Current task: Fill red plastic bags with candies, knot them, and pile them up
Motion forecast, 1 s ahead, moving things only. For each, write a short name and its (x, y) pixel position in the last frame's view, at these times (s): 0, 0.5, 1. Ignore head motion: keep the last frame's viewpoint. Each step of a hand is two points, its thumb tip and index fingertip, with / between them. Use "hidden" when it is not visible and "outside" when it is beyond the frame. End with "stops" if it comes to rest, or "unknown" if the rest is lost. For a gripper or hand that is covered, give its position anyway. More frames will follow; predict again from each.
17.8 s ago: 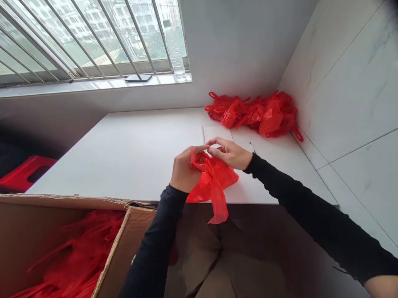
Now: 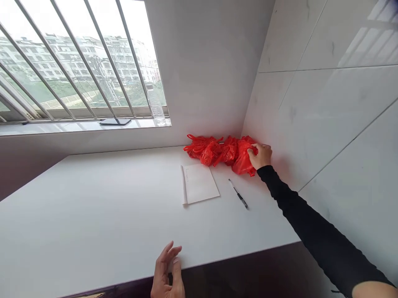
round red plastic bag: (247, 157) (221, 179) (203, 234)
left hand: (179, 256)/(170, 244) (182, 253)/(178, 242) (198, 251)/(193, 242)
right hand: (247, 150)/(248, 148) (227, 192)/(222, 190) (218, 226)/(203, 223)

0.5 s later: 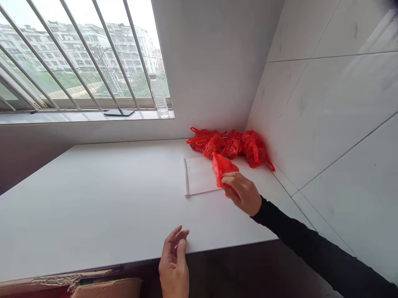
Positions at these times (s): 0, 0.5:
round red plastic bag: (225, 171) (205, 222)
left hand: (184, 238)/(180, 228) (200, 236)/(195, 229)
right hand: (230, 184)/(225, 182) (220, 215)/(205, 212)

